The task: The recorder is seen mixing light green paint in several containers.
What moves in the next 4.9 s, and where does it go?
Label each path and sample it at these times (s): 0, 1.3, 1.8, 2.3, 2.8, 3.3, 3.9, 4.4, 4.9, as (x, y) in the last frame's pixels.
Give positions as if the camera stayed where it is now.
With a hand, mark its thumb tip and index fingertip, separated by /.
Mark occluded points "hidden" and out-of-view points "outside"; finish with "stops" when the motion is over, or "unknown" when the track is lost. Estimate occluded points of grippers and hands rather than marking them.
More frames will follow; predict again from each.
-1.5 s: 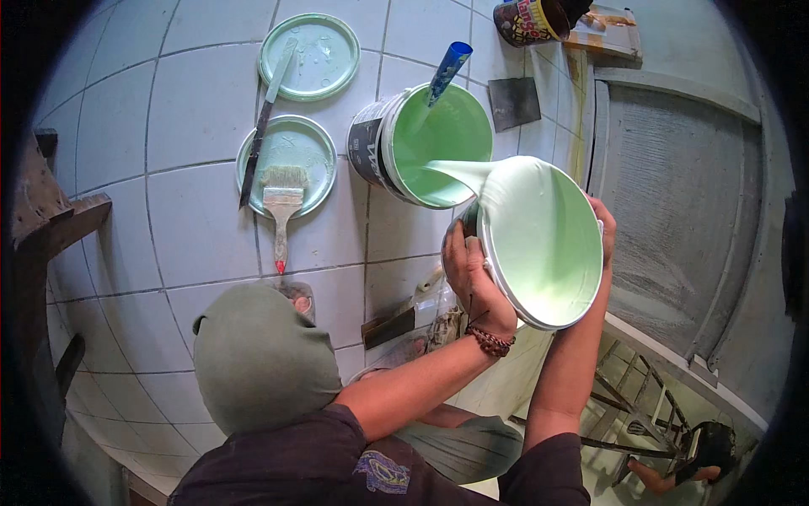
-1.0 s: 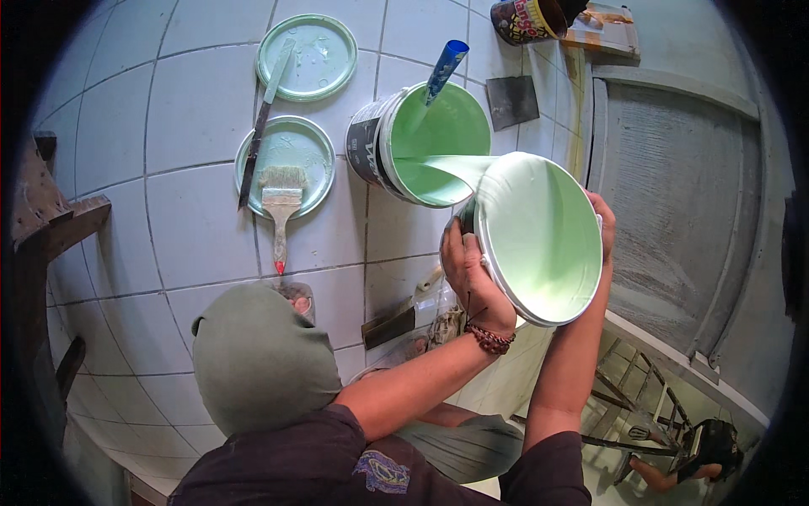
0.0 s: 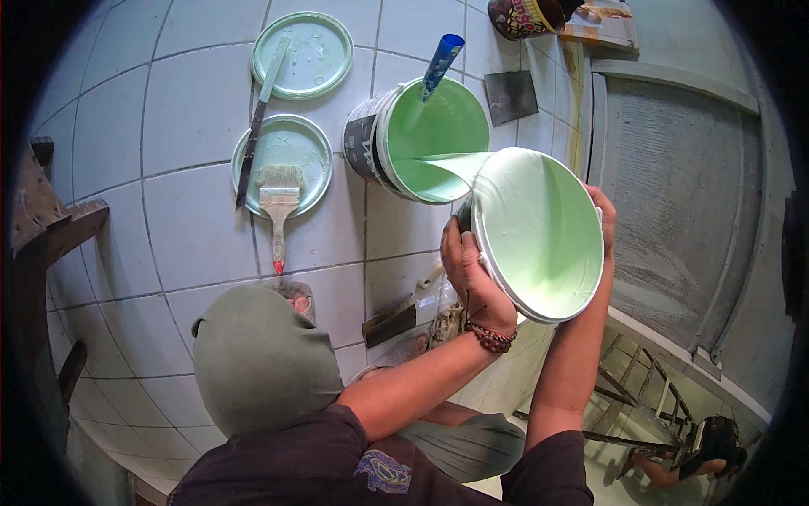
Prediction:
right hand: (587, 188)/(569, 185) (588, 186)/(572, 185) (582, 191)/(571, 191) (577, 189)/(562, 189) (575, 188)/(561, 190) (575, 184)/(561, 191) (567, 189)/(558, 187) (570, 186)/(557, 188) (572, 183)/(558, 189)

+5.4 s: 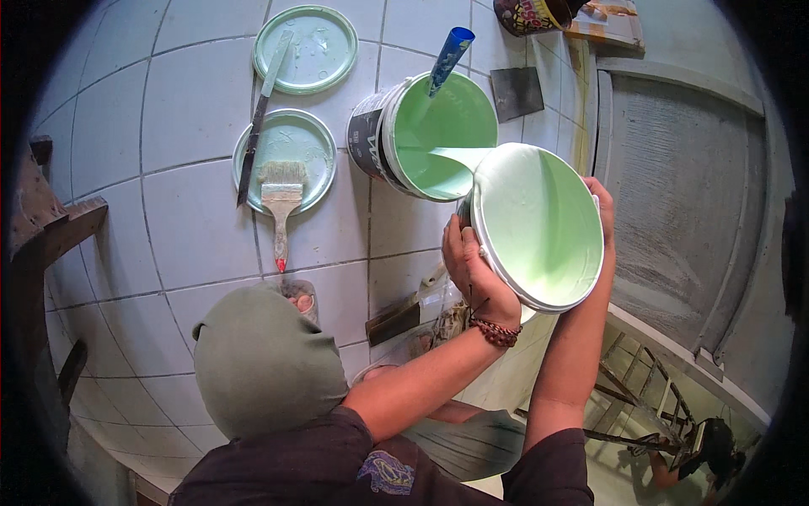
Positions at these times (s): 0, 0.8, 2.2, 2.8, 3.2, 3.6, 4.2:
right hand: (580, 179)/(567, 185) (578, 183)/(567, 186) (581, 178)/(567, 182) (580, 176)/(566, 180) (578, 180)/(567, 183) (577, 186)/(566, 188) (579, 198)/(570, 203)

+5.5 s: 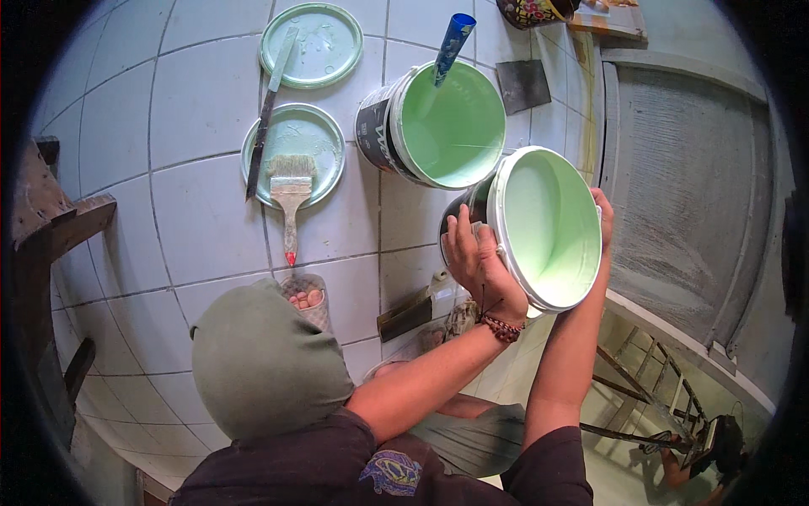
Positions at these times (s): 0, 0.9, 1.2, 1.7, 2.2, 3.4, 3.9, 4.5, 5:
black and white bucket of pale green paint: (528, 230) (528, 230) (526, 230) (526, 229) (528, 230) (513, 236) (495, 244) (471, 248) (454, 253)
right hand: (585, 190)/(571, 193) (584, 187)/(568, 189) (582, 186)/(569, 189) (581, 187)/(568, 190) (582, 189)/(568, 191) (578, 206)/(565, 204) (558, 223)/(540, 220) (525, 231)/(510, 227) (506, 239)/(491, 233)

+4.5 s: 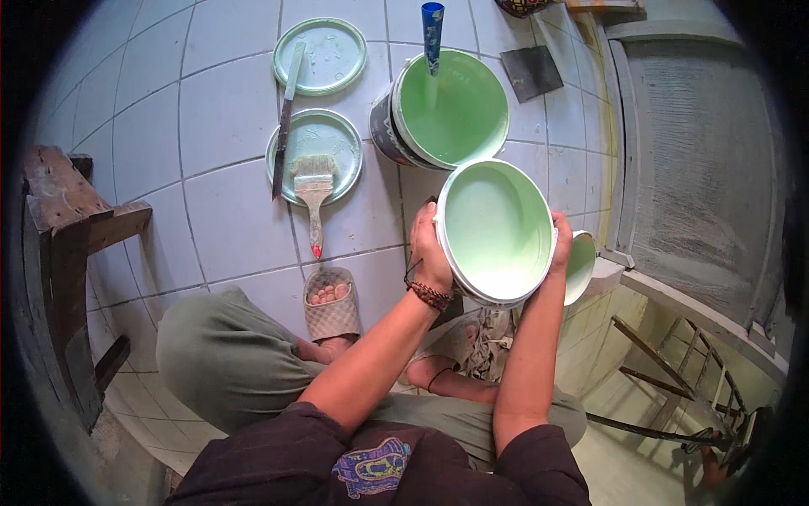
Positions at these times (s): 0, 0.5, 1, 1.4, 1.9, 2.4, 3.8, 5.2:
black and white bucket of pale green paint: (494, 233) (478, 239) (462, 265) stops
left hand: (426, 207)/(455, 200) (416, 210)/(443, 205) (415, 236)/(429, 217) (392, 209)/(403, 205) (357, 166)/(372, 157) (334, 166)/(344, 156) (314, 192)/(331, 168) (319, 123)/(356, 92)
right hand: (549, 213)/(533, 210) (531, 224)/(515, 218) (528, 243)/(505, 237) (519, 197)/(488, 212) (478, 176)/(462, 205) (449, 184)/(443, 202) (515, 209)/(474, 231) (483, 257)/(493, 206)

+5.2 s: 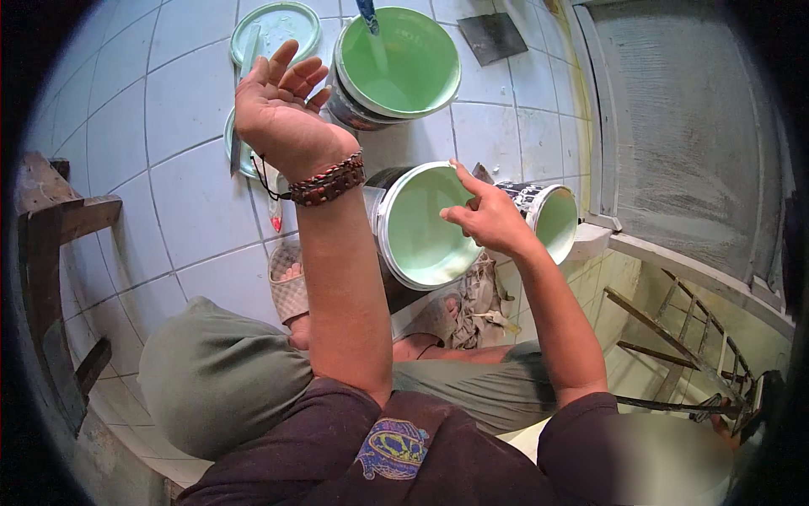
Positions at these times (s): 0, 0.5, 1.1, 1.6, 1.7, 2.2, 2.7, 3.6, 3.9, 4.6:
paintbrush with red-tipped handle: (269, 190) (269, 190) (269, 190) (269, 190) (269, 190) (269, 190) (269, 190) (278, 164) (274, 163) (332, 145)
left hand: (248, 71)/(288, 44) (229, 76)/(270, 44) (206, 84)/(240, 55) (206, 85)/(237, 57) (208, 82)/(240, 55) (182, 94)/(215, 63) (120, 112)/(158, 67) (287, 213)/(268, 228) (280, 214)/(265, 225) (283, 223)/(258, 225)
right hand: (447, 212)/(454, 159) (444, 210)/(433, 157) (514, 184)/(465, 173) (465, 143)/(451, 159) (459, 136)/(442, 155) (462, 165)/(440, 157) (483, 208)/(458, 174) (498, 214)/(470, 183) (527, 165)/(448, 167) (422, 220)/(448, 158)

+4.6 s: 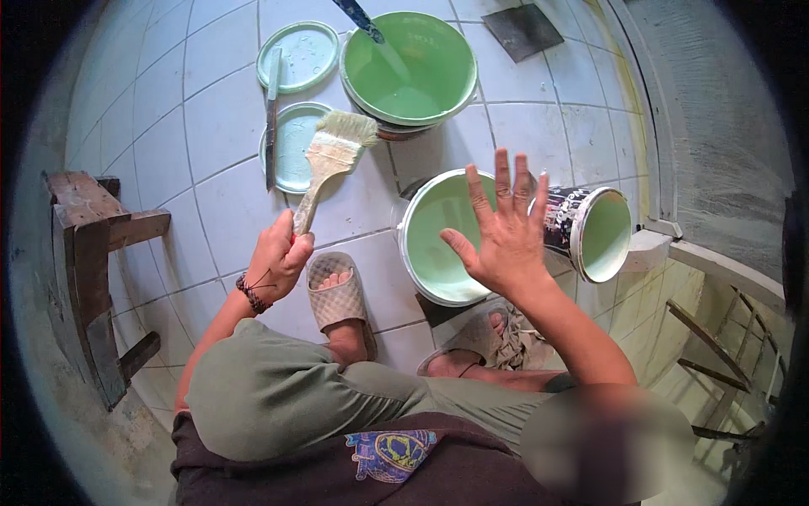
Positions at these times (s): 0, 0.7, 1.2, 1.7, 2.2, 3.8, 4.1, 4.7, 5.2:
paintbrush with red-tipped handle: (326, 162) (299, 155) (294, 162) (429, 176) (446, 204) (423, 143) (463, 137) (539, 161) (526, 151)
left hand: (309, 236)/(289, 238) (280, 235)/(280, 235) (269, 250)/(265, 254) (358, 255)/(334, 234) (386, 274)/(361, 251) (357, 235)/(343, 245) (352, 234)/(339, 242) (358, 227)/(344, 234) (358, 227)/(345, 233)
right hand: (449, 231)/(471, 163) (550, 199)/(496, 184) (555, 204)/(509, 190) (508, 206)/(505, 136) (513, 239)/(511, 207) (409, 164)/(399, 144) (449, 136)/(445, 119) (542, 146)/(543, 133) (527, 132)/(527, 120)

